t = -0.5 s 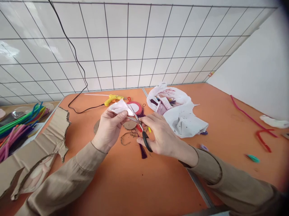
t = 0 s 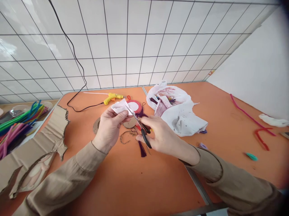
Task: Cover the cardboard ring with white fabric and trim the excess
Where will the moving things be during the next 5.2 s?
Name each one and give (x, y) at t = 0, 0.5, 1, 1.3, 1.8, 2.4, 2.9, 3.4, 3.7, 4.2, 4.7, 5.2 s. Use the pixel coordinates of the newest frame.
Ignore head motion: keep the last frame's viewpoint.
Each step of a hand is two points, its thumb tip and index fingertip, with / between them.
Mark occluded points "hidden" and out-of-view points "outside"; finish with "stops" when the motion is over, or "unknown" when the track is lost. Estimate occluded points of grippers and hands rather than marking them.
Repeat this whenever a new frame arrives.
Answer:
black-handled scissors: (140, 125) (143, 129) (143, 129) (142, 128) (148, 116) (152, 114) (151, 114) (152, 114) (152, 115) (149, 116) (150, 116) (148, 120)
small white and pink fabric piece: (121, 107) (122, 107) (123, 109) (122, 108) (125, 110) (141, 124) (141, 126) (142, 126) (142, 125) (138, 123) (136, 121) (123, 109)
left hand: (131, 111)/(127, 107) (130, 110)/(127, 108) (131, 111)/(127, 109) (129, 111)/(127, 110) (130, 114)/(128, 114) (132, 125)/(141, 117) (146, 125)/(141, 127) (144, 121)/(141, 127) (144, 125)/(137, 128) (143, 124)/(139, 119) (143, 124)/(139, 126) (133, 111)/(128, 111)
right hand: (135, 135)/(144, 132) (137, 136)/(141, 134) (137, 136)/(140, 133) (137, 136)/(140, 134) (142, 121)/(143, 123) (142, 126)/(145, 116) (142, 130)/(143, 117) (142, 128)/(143, 118) (142, 129)/(143, 118) (143, 130)/(143, 120) (142, 129)/(142, 118) (142, 131)/(138, 120)

